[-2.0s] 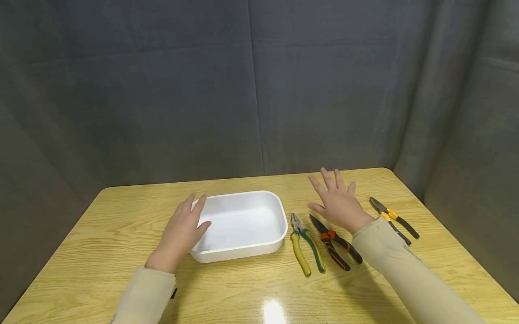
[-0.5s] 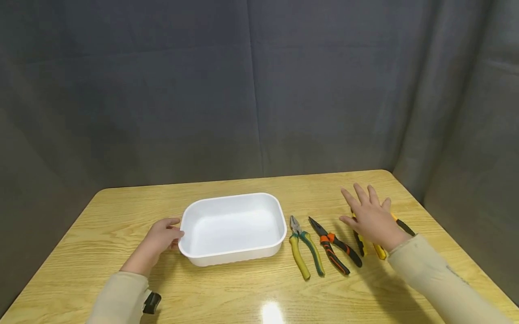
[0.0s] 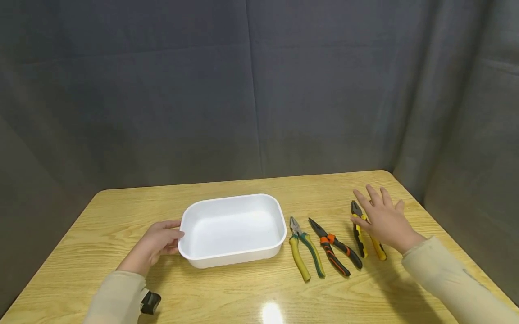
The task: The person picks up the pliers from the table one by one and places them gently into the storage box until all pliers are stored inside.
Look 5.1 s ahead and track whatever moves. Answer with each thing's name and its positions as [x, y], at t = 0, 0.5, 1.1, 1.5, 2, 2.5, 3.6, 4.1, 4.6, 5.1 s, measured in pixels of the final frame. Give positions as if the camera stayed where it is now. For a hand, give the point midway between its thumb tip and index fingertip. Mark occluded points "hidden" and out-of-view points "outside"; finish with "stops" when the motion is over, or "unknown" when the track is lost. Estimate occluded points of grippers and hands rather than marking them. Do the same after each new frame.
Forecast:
black-handled pliers with orange collars: [390, 220] [390, 220] [390, 220] [390, 220] [390, 220] [390, 220] [386, 218] [387, 220] [383, 213] [376, 208]
right hand: [348, 202] [359, 205] [369, 210] [375, 213] [377, 216] [375, 217] [377, 219] [378, 217] [374, 214] [367, 212]

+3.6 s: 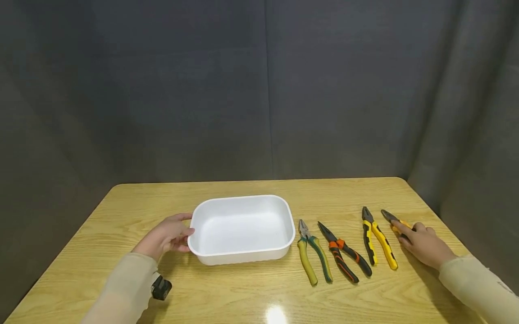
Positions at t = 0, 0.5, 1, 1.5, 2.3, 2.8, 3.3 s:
black-handled pliers with orange collars: [398, 226] [399, 228] [395, 220] [387, 214] [367, 209] [352, 209] [336, 207]
right hand: [389, 226] [389, 224] [386, 221] [379, 219] [358, 215] [343, 217] [331, 215]

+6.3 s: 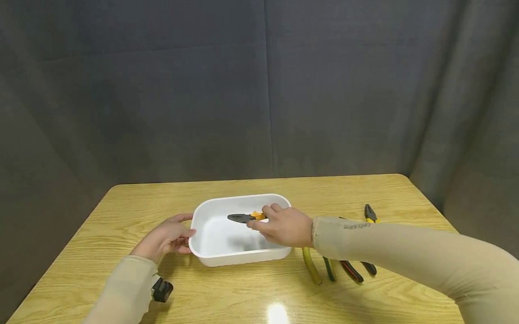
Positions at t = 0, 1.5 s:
black-handled pliers with orange collars: [256, 218] [239, 237]
right hand: [259, 224] [242, 240]

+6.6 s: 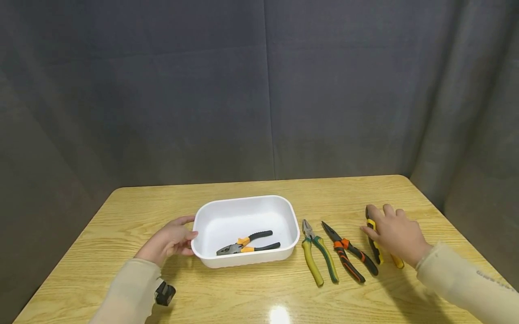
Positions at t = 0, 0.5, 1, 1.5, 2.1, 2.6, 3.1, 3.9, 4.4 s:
yellow and black pliers: [376, 236] [376, 236] [376, 236] [376, 231] [378, 228] [379, 226] [374, 220] [356, 209] [336, 210]
right hand: [360, 217] [363, 222] [364, 225] [363, 228] [370, 226] [369, 224] [363, 218] [342, 213] [324, 211]

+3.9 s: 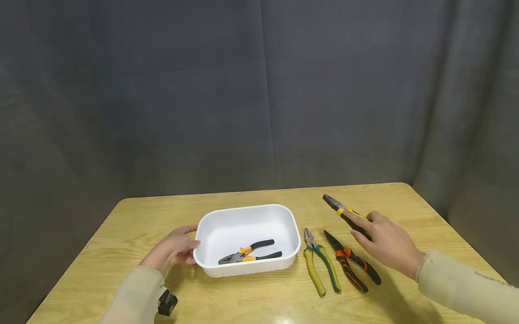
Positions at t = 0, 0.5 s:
yellow and black pliers: [349, 214] [327, 214]
right hand: [343, 220] [325, 219]

